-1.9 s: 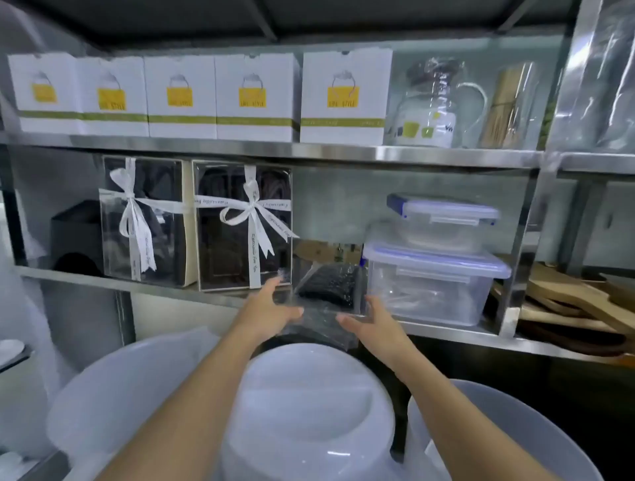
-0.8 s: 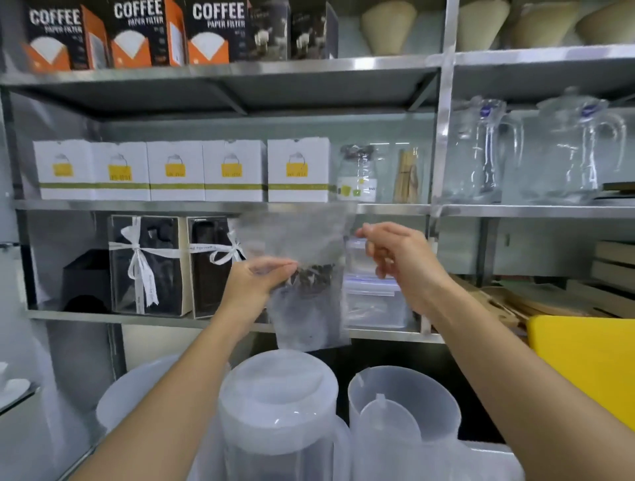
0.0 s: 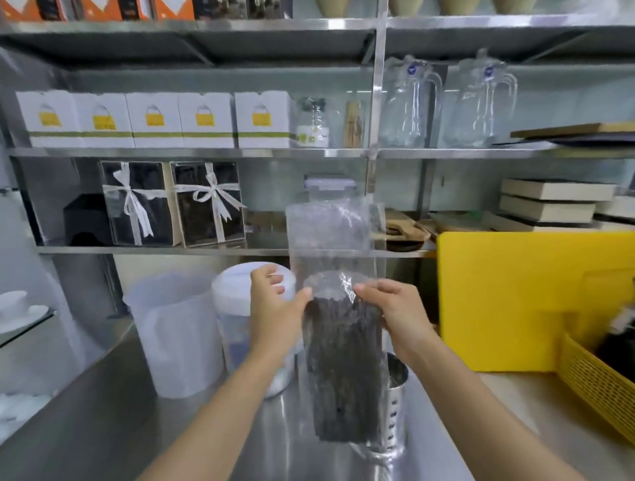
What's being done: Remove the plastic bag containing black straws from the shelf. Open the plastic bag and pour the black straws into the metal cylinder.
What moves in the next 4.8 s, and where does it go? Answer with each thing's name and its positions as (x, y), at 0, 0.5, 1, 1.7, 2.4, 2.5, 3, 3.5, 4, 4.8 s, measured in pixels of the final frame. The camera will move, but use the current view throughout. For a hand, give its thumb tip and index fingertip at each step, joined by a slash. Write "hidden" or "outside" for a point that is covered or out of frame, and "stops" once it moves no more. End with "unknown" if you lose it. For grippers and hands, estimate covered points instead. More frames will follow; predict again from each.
clear plastic bag: (339, 317) (390, 386) (433, 411) (396, 434) (409, 425) (420, 436) (411, 411) (434, 356) (448, 333) (459, 376)
bundle of black straws: (343, 369) (414, 458) outside (412, 474) outside outside outside (450, 427) (471, 418) (482, 443)
left hand: (309, 286)/(285, 268) (427, 393)/(395, 354) (355, 364)/(378, 363) (376, 399)/(375, 410) (402, 359)/(314, 290) (425, 416)/(409, 308) (385, 359)/(385, 377) (375, 325)/(304, 247) (327, 320)/(329, 319) (425, 348)/(434, 258)
right hand: (353, 284)/(348, 297) (369, 354)/(389, 372) (446, 371)/(474, 395) (432, 371)/(446, 363) (417, 419)/(417, 414) (420, 423)/(422, 417) (445, 447)/(456, 363) (502, 406)/(508, 409) (539, 386)/(541, 384) (559, 398)/(555, 397)

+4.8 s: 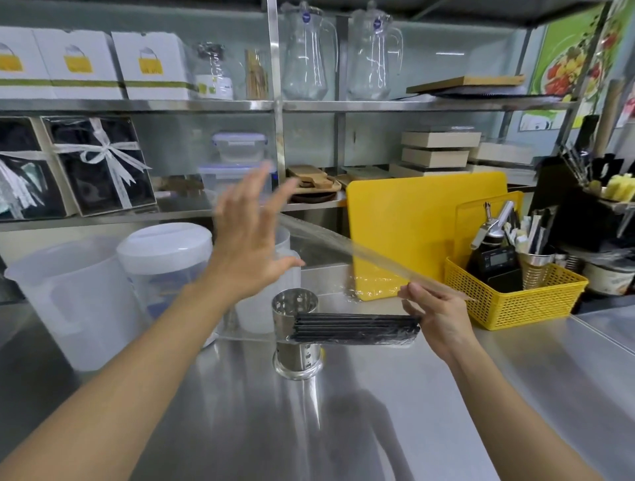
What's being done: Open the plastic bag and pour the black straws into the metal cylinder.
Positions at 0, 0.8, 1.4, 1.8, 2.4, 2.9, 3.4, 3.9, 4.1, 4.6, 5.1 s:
clear plastic bag: (337, 283) (368, 267) (374, 245) (359, 248) (309, 239) (285, 234) (278, 232) (269, 199) (279, 190) (368, 338) (413, 434)
bundle of black straws: (355, 328) (374, 327) (401, 286) (372, 276) (321, 280) (296, 298) stops
left hand: (306, 262)/(296, 179) (386, 203)/(376, 208) (346, 186)/(350, 187) (314, 193)/(319, 192) (243, 220)/(250, 218) (207, 252)/(212, 249) (199, 242)/(204, 241) (192, 210)/(194, 207) (204, 187)/(205, 186) (309, 293)/(304, 304) (363, 378)/(361, 389)
right hand: (407, 285)/(406, 286) (437, 297)/(434, 301) (443, 249)/(442, 251) (412, 227)/(412, 229) (342, 191)/(343, 191) (307, 177)/(313, 170) (318, 203)/(318, 205) (322, 163)/(323, 166) (345, 137)/(349, 139) (432, 251)/(438, 253) (462, 344)/(469, 340)

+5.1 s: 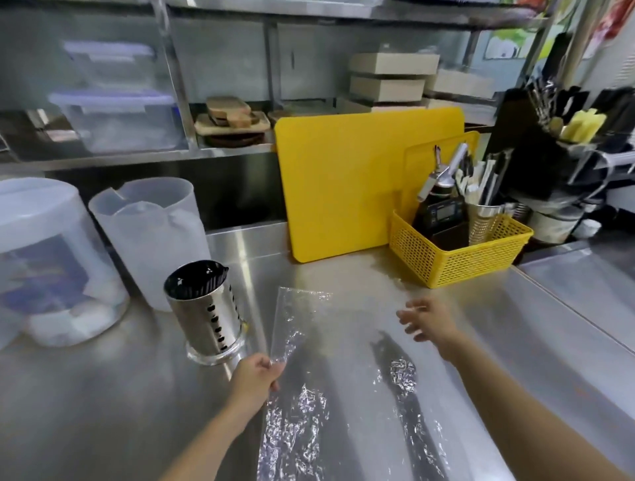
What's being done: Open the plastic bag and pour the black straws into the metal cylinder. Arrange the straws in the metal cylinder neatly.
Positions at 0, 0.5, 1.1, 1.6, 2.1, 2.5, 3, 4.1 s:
clear plastic bag: (352, 392) (370, 387) (356, 358) stops
left hand: (282, 362)/(279, 376) (286, 371)/(278, 369) (195, 289)/(179, 266) (203, 277)/(204, 271) (194, 256)/(188, 245) (188, 259)/(176, 232) (188, 261)/(181, 245) (187, 268)/(177, 248)
right hand: (397, 314)/(405, 307) (384, 310)/(389, 305) (219, 290)/(223, 263) (204, 284)/(201, 274) (187, 265)/(188, 256) (194, 257)/(194, 251) (196, 250)/(194, 243) (183, 259)/(180, 259)

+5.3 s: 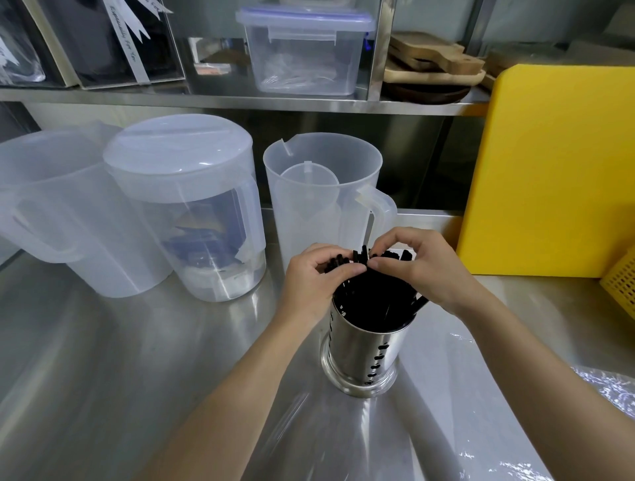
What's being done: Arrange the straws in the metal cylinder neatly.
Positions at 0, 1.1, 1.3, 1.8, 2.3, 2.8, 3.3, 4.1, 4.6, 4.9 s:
small bunch of black straws: hidden hidden hidden hidden (360, 259) (378, 265) (371, 249) (375, 212) (369, 187) (305, 156)
left hand: (364, 266)/(362, 257) (373, 256)/(361, 214) (368, 259)/(356, 217) (359, 254)/(358, 231) (370, 215)/(371, 200) (369, 256)/(370, 221) (390, 222)/(401, 147) (385, 165)/(388, 115) (388, 172)/(406, 156) (282, 121)/(296, 114)
right hand: (365, 253)/(367, 252) (354, 244)/(341, 233) (353, 248)/(346, 245) (358, 251)/(351, 248) (370, 225)/(363, 222) (380, 237)/(376, 234) (380, 211)/(371, 206) (370, 235)/(368, 217) (350, 211)/(345, 205) (403, 185)/(400, 166)

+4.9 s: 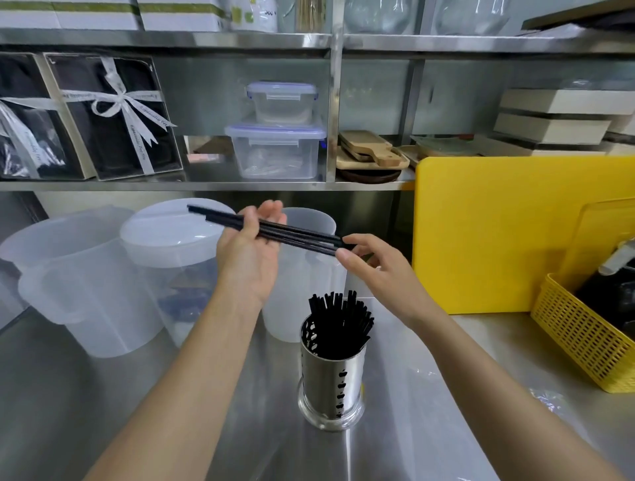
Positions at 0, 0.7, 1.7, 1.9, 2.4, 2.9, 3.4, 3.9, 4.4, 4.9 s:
small bunch of black straws: (273, 231) (368, 276) hidden hidden hidden hidden hidden hidden hidden hidden
single black straw: hidden hidden hidden hidden hidden hidden (336, 282) (303, 254) (346, 261) hidden
left hand: (257, 210)/(266, 206) (279, 277)/(280, 272) (338, 313)/(332, 292) (334, 310)/(336, 296) (336, 316)/(332, 299) (339, 310)/(334, 303) (343, 276)/(349, 264) (284, 234)/(284, 234) (318, 270)/(322, 277) (302, 280)/(303, 295)
right hand: (336, 248)/(338, 234) (358, 242)/(373, 267) (338, 309)/(336, 301) (338, 307)/(335, 300) (331, 310)/(329, 304) (328, 305)/(336, 303) (321, 259)/(327, 255) (354, 288)/(343, 251) (362, 250)/(363, 249) (336, 290)/(349, 296)

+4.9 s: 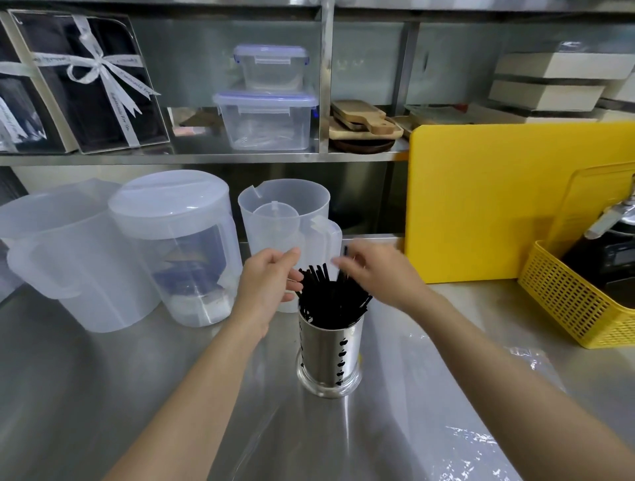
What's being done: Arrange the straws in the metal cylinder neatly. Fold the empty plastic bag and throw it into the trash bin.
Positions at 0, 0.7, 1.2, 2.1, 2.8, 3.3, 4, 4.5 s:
clear plastic bag: (471, 407) (471, 407) (471, 407) outside outside outside (459, 433) (436, 451)
left hand: (298, 246)/(299, 262) (453, 415)/(427, 388) outside/(408, 403) (425, 474)/(422, 459) (422, 460)/(418, 425) (420, 455)/(423, 449) (404, 415)/(424, 441) (408, 467)/(415, 470)
right hand: (332, 256)/(344, 263) (512, 379)/(529, 375) outside outside outside outside (548, 480)/(560, 471) outside

